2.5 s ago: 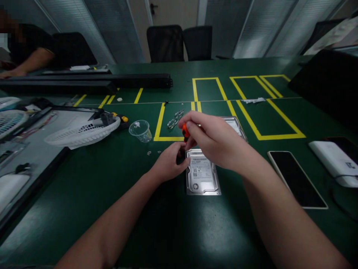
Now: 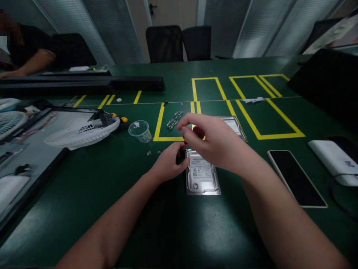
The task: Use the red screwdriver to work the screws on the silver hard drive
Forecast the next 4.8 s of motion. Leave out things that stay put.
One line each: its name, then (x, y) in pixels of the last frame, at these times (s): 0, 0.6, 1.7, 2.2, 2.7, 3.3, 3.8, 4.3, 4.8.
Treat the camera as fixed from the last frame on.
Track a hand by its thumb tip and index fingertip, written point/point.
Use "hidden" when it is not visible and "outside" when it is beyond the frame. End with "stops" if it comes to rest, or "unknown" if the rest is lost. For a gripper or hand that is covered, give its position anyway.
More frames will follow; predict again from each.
right hand: (183, 130)/(181, 136) (177, 133)/(182, 139) (178, 134)/(183, 139) (181, 128)/(180, 137) (183, 130)/(183, 135) (179, 135)/(183, 138) (180, 130)/(183, 136) (176, 136)/(182, 140) (177, 131)/(181, 139)

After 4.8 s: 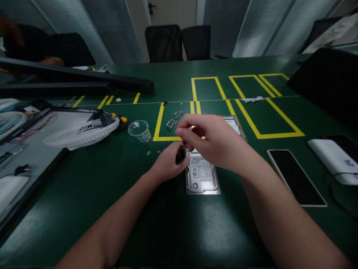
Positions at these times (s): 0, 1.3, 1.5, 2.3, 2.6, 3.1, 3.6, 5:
right hand: (176, 130)/(180, 138) (182, 127)/(182, 134) (182, 129)/(183, 133) (178, 131)/(183, 137) (179, 131)/(179, 140) (178, 133)/(183, 136) (176, 136)/(184, 140) (182, 124)/(179, 134)

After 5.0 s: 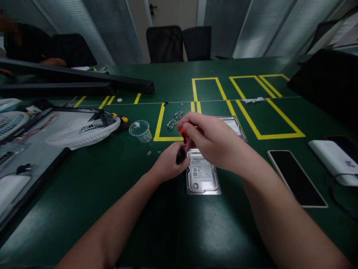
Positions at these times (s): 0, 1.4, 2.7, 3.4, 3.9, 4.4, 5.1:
right hand: (183, 125)/(180, 134) (180, 132)/(182, 139) (183, 131)/(184, 137) (181, 133)/(183, 139) (180, 130)/(182, 136) stops

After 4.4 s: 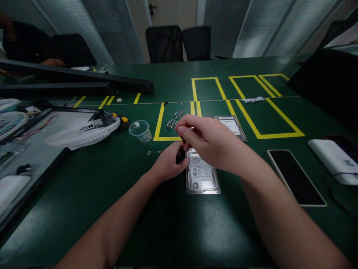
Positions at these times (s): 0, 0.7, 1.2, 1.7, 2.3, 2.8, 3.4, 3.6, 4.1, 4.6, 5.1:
right hand: (179, 129)/(179, 137) (179, 128)/(179, 137) (179, 134)/(182, 137) (178, 134)/(182, 137) (181, 128)/(178, 135) (179, 136)/(182, 142) (180, 134)/(183, 138) (180, 129)/(178, 135) (180, 139)/(180, 140) (178, 135)/(185, 137) (183, 124)/(179, 133)

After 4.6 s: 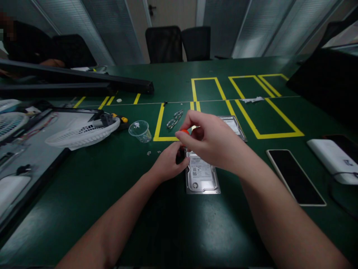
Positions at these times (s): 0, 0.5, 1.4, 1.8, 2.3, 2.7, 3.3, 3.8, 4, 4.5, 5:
right hand: (178, 134)/(185, 136) (183, 124)/(179, 133) (177, 131)/(183, 135) (179, 130)/(180, 137) (181, 131)/(185, 134) (182, 128)/(180, 136) (180, 133)/(184, 137) (180, 129)/(182, 133) (180, 137)/(181, 137) (180, 128)/(179, 135) (176, 131)/(178, 140)

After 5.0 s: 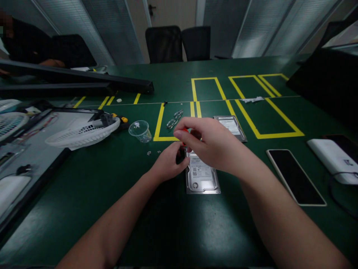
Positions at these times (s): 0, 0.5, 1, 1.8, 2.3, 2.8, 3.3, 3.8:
right hand: (176, 131)/(178, 140) (181, 132)/(182, 136) (182, 125)/(177, 131) (183, 125)/(178, 131) (181, 128)/(179, 135) (182, 128)/(184, 132) (183, 125)/(185, 130) (183, 123)/(183, 132)

